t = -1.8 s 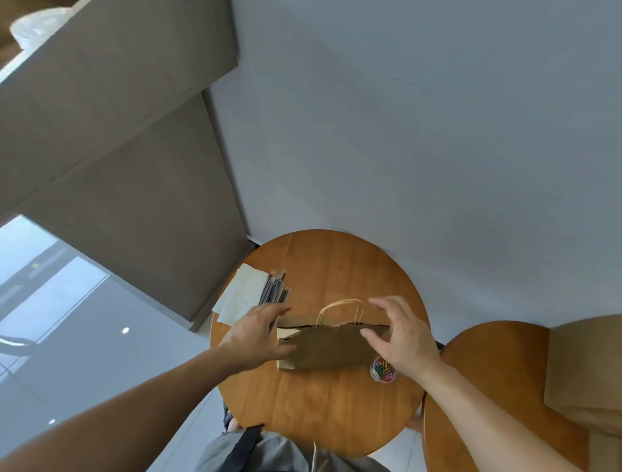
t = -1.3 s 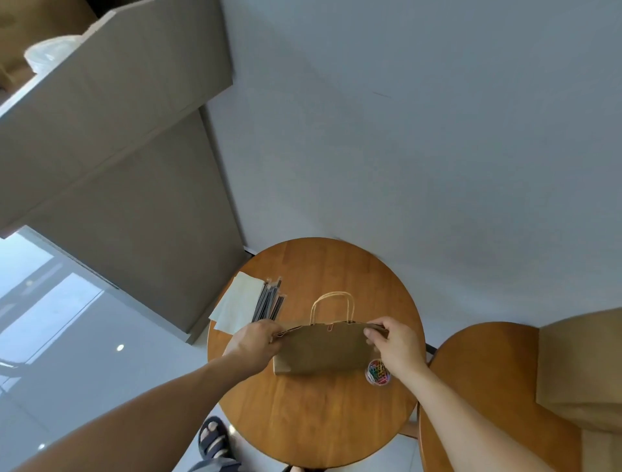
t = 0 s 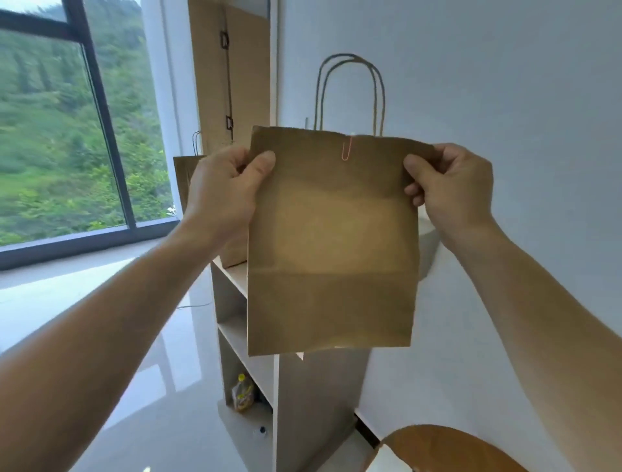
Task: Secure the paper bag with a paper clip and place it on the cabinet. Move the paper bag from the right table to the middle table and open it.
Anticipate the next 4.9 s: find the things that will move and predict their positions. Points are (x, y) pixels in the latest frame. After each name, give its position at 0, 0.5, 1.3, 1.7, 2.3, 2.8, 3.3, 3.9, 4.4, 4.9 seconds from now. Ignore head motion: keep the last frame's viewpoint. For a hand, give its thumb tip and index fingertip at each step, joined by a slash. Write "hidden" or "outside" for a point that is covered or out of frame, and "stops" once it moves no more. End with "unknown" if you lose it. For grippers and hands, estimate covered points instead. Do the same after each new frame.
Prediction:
brown paper bag: (333, 243) (258, 226) (266, 234) (255, 219) stops
pink paper clip: (347, 148) (264, 166) (267, 185) stops
left hand: (270, 152)/(274, 173) (216, 171)/(213, 189) (232, 193)/(225, 207) (250, 192)/(233, 159) (530, 311)/(516, 274) outside outside outside outside outside
right hand: (409, 157)/(410, 156) (304, 168)/(301, 170) (302, 177)/(296, 176) (316, 181)/(320, 174) (592, 345)/(609, 328) outside outside outside outside outside

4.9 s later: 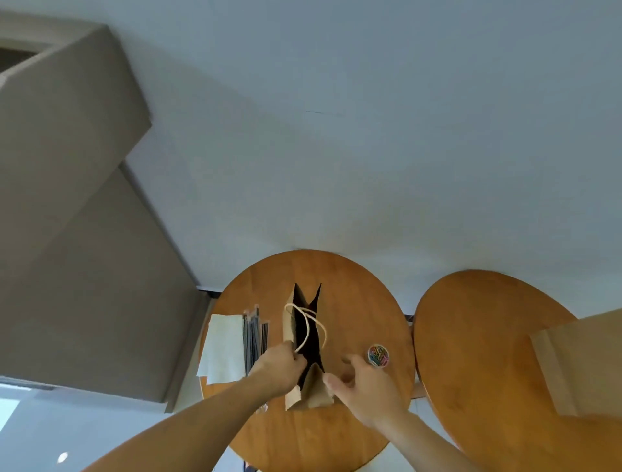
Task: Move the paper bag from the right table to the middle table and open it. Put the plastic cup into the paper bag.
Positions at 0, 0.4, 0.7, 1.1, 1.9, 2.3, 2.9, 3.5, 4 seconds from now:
brown paper bag: (306, 348) (311, 336) (319, 332) (305, 322) stops
clear plastic cup with lid: outside outside outside outside outside outside outside outside (319, 230)
left hand: (302, 354)/(298, 364) (281, 341)/(285, 352) (290, 337)/(285, 345) (305, 350)/(286, 316) (179, 236)/(166, 206) outside outside (5, 66)/outside (287, 275)/(285, 261)
right hand: (323, 370)/(338, 352) (336, 331)/(341, 330) (350, 326)/(356, 322) (341, 334)/(343, 302) (176, 194)/(182, 178) outside outside outside (308, 240)/(320, 185)

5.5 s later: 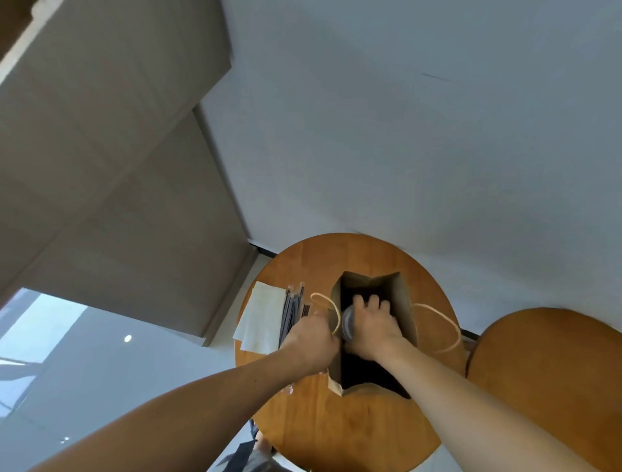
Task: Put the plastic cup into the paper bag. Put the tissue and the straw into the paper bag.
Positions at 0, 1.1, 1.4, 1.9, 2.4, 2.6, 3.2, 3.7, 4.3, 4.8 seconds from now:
brown paper bag: (371, 336) (358, 335) stops
clear plastic cup with lid: (351, 323) (361, 338) stops
white tissue: (262, 317) (262, 317) (262, 317) (262, 317) (262, 317) (258, 312) (257, 313) (254, 320) (276, 290) (317, 249)
wrapped black straw: hidden hidden hidden hidden hidden hidden hidden (300, 336) (278, 297) (313, 255)
left hand: (330, 331)/(330, 327) (331, 353)/(332, 307) (267, 292)/(271, 275) (234, 315)/(231, 299) (244, 313)/(241, 302) (243, 316)/(240, 305) (255, 310)/(257, 313) (254, 316)/(254, 318) (275, 289)/(280, 292) (315, 242)/(319, 243)
right hand: (345, 345)/(356, 300) (369, 282)/(359, 269) (291, 275)/(289, 285) (267, 317)/(279, 317) (277, 313)/(284, 320) (276, 310)/(283, 320) (283, 310)/(283, 312) (297, 342)/(297, 344) (274, 304)/(276, 297) (308, 255)/(324, 244)

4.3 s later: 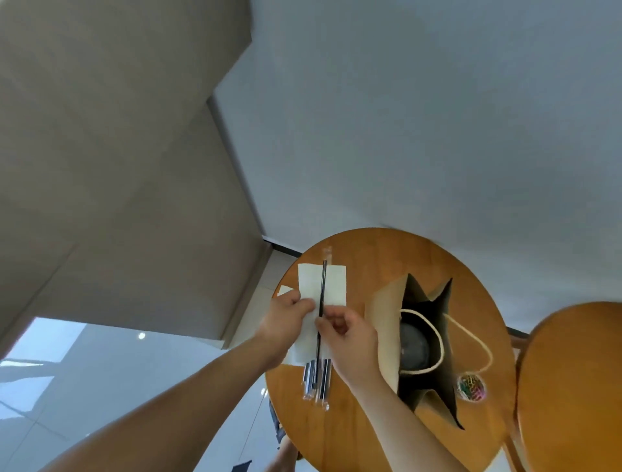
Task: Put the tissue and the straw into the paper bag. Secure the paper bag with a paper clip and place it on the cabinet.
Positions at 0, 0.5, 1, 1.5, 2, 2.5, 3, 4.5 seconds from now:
brown paper bag: (413, 346) (413, 346) (413, 346) (425, 373) (445, 352) (437, 348) (418, 356) (440, 373)
white tissue: (319, 304) (398, 270) (606, 213) (451, 304) (416, 358) (410, 350) (435, 358) hidden
wrapped black straw: (321, 311) (385, 273) (584, 210) (453, 295) (415, 371) (412, 364) (430, 372) hidden
left hand: (315, 301)/(319, 304) (383, 255)/(383, 254) (415, 359)/(400, 297) (397, 344)/(395, 365) (402, 356)/(404, 379) (396, 354)/(397, 376) (423, 364)/(415, 342) (434, 351)/(435, 343)
right hand: (316, 319)/(319, 311) (374, 270)/(388, 255) (545, 214)/(551, 207) (450, 301)/(453, 296) (410, 345)/(409, 346) (408, 341)/(420, 322) (513, 306)/(511, 297) (501, 343)/(492, 327)

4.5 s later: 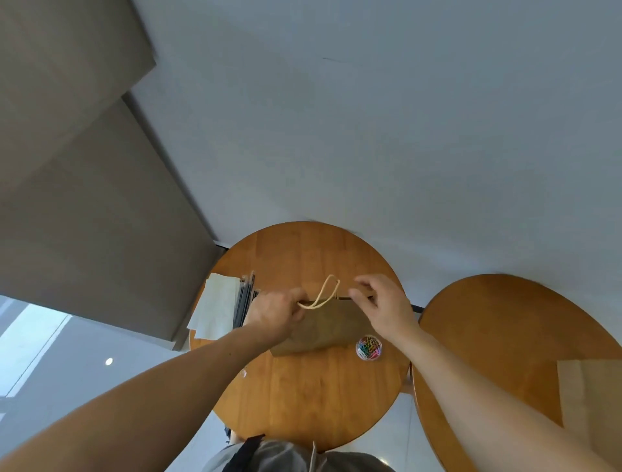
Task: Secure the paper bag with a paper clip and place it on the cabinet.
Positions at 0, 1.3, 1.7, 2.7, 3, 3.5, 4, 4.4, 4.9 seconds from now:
brown paper bag: (321, 326) (328, 316) (328, 316) (327, 318) (326, 320) (319, 324) (309, 325) stops
white paper clip: hidden hidden hidden hidden (376, 323) (349, 295) hidden hidden hidden
left hand: (303, 301)/(308, 297) (305, 298)/(310, 298) (303, 296)/(309, 296) (302, 295)/(309, 295) (300, 295)/(306, 297) (303, 294)/(309, 298) (305, 290)/(306, 296) stops
right hand: (352, 289)/(353, 281) (369, 341)/(372, 357) (367, 340)/(373, 349) (373, 344)/(372, 342) (374, 328)/(374, 318) (349, 297)/(347, 295) (314, 290)/(314, 288) (316, 286)/(316, 283) (315, 285)/(314, 280)

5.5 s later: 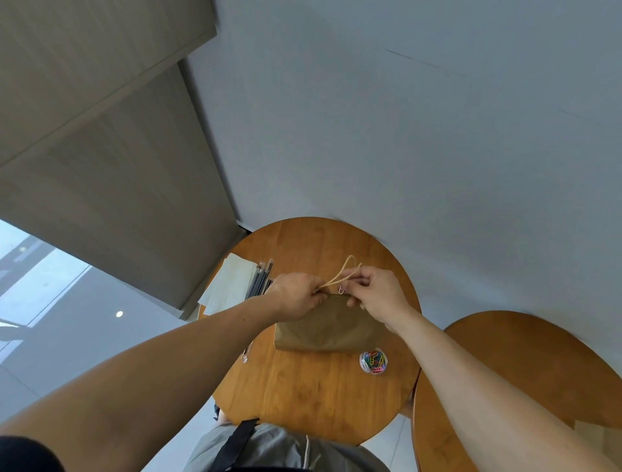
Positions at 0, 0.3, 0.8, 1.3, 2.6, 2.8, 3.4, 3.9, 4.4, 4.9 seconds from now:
brown paper bag: (326, 325) (325, 325) (324, 326) (321, 326) (323, 326) (330, 327) (329, 324) (151, 246) hidden hidden
white paper clip: (341, 289) (341, 290) (341, 297) (333, 295) (337, 302) (335, 304) (335, 287) (176, 105) hidden hidden
left hand: (325, 290)/(325, 294) (324, 291)/(324, 294) (323, 295)/(322, 298) (322, 292)/(322, 297) (325, 293)/(323, 294) (311, 303)/(312, 277) (288, 292)/(284, 308) (14, 137)/(37, 179) unknown
right hand: (344, 284)/(341, 279) (346, 285)/(343, 285) (344, 291)/(342, 289) (334, 288)/(333, 288) (339, 300)/(339, 291) (367, 305)/(379, 286) (380, 297)/(380, 293) (303, 111)/(318, 107) unknown

